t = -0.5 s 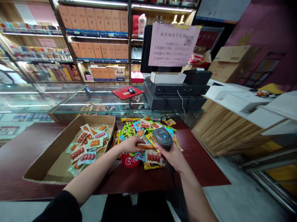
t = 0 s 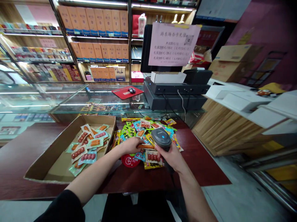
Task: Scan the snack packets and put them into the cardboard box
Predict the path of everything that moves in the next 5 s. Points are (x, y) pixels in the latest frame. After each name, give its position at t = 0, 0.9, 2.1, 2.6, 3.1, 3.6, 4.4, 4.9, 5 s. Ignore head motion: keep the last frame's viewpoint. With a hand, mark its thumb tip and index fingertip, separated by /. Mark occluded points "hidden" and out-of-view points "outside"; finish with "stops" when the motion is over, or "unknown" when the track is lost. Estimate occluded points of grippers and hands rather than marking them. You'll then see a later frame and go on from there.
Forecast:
handheld barcode scanner: (161, 139) (161, 140) (147, 143) (143, 147) (145, 142) (143, 131) (155, 120) (151, 119) (149, 118)
long yellow-backed sausage packet: (146, 147) (134, 119) (123, 119) (125, 121) (117, 117) (83, 133) (99, 133) stops
small blue snack packet: (137, 125) (137, 125) hidden hidden hidden hidden (138, 123) (132, 117) (126, 116)
left hand: (141, 149)/(145, 146) (132, 129)/(133, 124) (126, 120)/(125, 119) (128, 121)/(125, 121) (120, 116)/(117, 117) (84, 119)/(84, 118) (138, 126)/(138, 119) (135, 119)/(133, 116) (129, 114)/(127, 111)
right hand: (155, 145)/(158, 151) (155, 145)/(156, 144) (141, 152)/(144, 150) (138, 154)/(141, 154) (139, 152)/(142, 150) (137, 139)/(141, 140) (152, 125)/(155, 127) (148, 124)/(151, 128) (146, 124)/(148, 127)

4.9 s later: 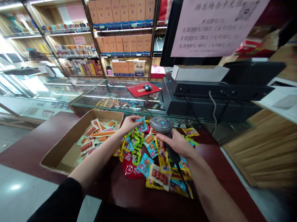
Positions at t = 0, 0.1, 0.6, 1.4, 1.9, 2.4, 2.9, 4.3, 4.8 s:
handheld barcode scanner: (162, 128) (159, 127) (146, 136) (147, 136) (147, 136) (144, 139) (163, 130) (167, 127) (152, 134)
small blue snack packet: (141, 120) (133, 119) (129, 119) (131, 120) (129, 120) (88, 120) hidden hidden hidden
lime green snack packet: hidden hidden hidden hidden hidden hidden (132, 137) (140, 135) (136, 113)
left hand: (144, 123)/(142, 119) (136, 117)/(136, 113) (129, 117)/(127, 114) (130, 117)/(129, 114) (129, 118)/(127, 114) (86, 117)/(86, 114) (125, 116)/(123, 113) (142, 140)/(139, 133) (136, 115)/(136, 113)
right hand: (157, 135)/(160, 140) (154, 135)/(155, 138) (143, 146)/(141, 141) (144, 145)/(142, 141) (143, 146)/(143, 141) (139, 149)/(146, 151) (155, 139)/(163, 145) (160, 135)/(166, 139) (148, 142)/(147, 135)

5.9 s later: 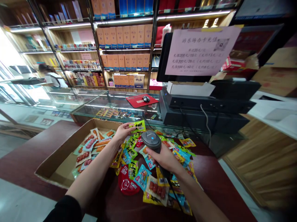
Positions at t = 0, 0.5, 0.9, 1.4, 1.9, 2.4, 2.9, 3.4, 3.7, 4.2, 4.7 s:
handheld barcode scanner: (152, 142) (152, 142) (152, 143) (149, 145) (157, 141) (162, 139) (158, 139) (158, 140) (156, 141) (151, 145) (150, 145)
lime green snack packet: (138, 126) (139, 128) (136, 124) (87, 134) (80, 152) (73, 172) stops
lime green snack packet: hidden hidden hidden hidden (134, 140) (134, 140) (134, 140) (133, 136) (135, 132) stops
left hand: (136, 127)/(134, 125) (137, 128)/(135, 125) (134, 126)/(131, 124) (80, 134)/(81, 131) (112, 131)/(112, 130) (142, 133)/(140, 133) (133, 146)/(136, 134) (133, 139)/(133, 136) (136, 133)/(132, 131) stops
right hand: (147, 149)/(146, 144) (147, 149)/(146, 144) (146, 150)/(147, 148) (142, 154)/(149, 160) (150, 150)/(154, 154) (155, 145)/(159, 151) (153, 146)/(157, 152) (152, 147)/(157, 153) (150, 148)/(155, 151) (146, 153)/(145, 146) (146, 153)/(144, 145)

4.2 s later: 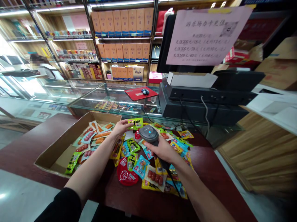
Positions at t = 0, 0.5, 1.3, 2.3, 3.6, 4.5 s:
handheld barcode scanner: (150, 136) (150, 136) (150, 136) (149, 137) (161, 129) (151, 136)
red rounded snack pouch: (138, 134) (138, 134) (138, 134) (138, 134) (140, 133) (139, 122)
left hand: (134, 124)/(133, 122) (134, 124)/(133, 122) (131, 120)/(130, 119) (93, 124)/(93, 122) (139, 131)/(137, 128) (133, 121)/(133, 120)
right hand: (145, 143)/(144, 138) (146, 143)/(144, 136) (144, 144)/(146, 143) (143, 147)/(148, 149) (156, 136)/(161, 140) (146, 144)/(147, 141)

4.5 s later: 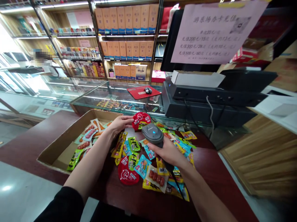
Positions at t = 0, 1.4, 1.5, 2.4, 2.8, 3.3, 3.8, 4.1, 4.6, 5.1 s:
handheld barcode scanner: (153, 136) (149, 139) (149, 139) (148, 142) (147, 143) (156, 136) (155, 134) (154, 135) (153, 135) (153, 136)
red rounded snack pouch: (141, 121) (141, 125) (141, 125) (106, 121) (71, 151) stops
lime green snack packet: (134, 144) (134, 144) (134, 144) (134, 144) (134, 144) (134, 144) (134, 144) (135, 145) (135, 144) (134, 121)
left hand: (135, 120)/(135, 119) (134, 124)/(134, 121) (134, 124)/(134, 122) (96, 122)/(96, 120) (56, 133)/(58, 131) (128, 126)/(129, 125) (140, 132)/(140, 130) (136, 144)/(136, 134) (135, 142)/(135, 138) (133, 121)/(131, 118)
right hand: (148, 144)/(149, 141) (145, 149)/(145, 146) (145, 150)/(145, 146) (141, 152)/(148, 153) (141, 154)/(148, 155) (149, 144)/(155, 148) (149, 141)/(151, 139) (149, 141)/(151, 139) (148, 142)/(151, 142) (149, 143)/(149, 138)

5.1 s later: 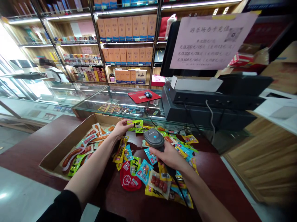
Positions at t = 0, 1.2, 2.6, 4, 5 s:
handheld barcode scanner: (154, 141) (153, 141) (159, 144) (166, 137) (152, 144)
lime green snack packet: (135, 125) (135, 126) (95, 140) stops
lime green snack packet: hidden hidden hidden (144, 140) (135, 126)
right hand: (151, 148)/(150, 142) (150, 150)/(149, 144) (152, 155)/(158, 157) (159, 145)/(165, 150) (148, 154)/(148, 148)

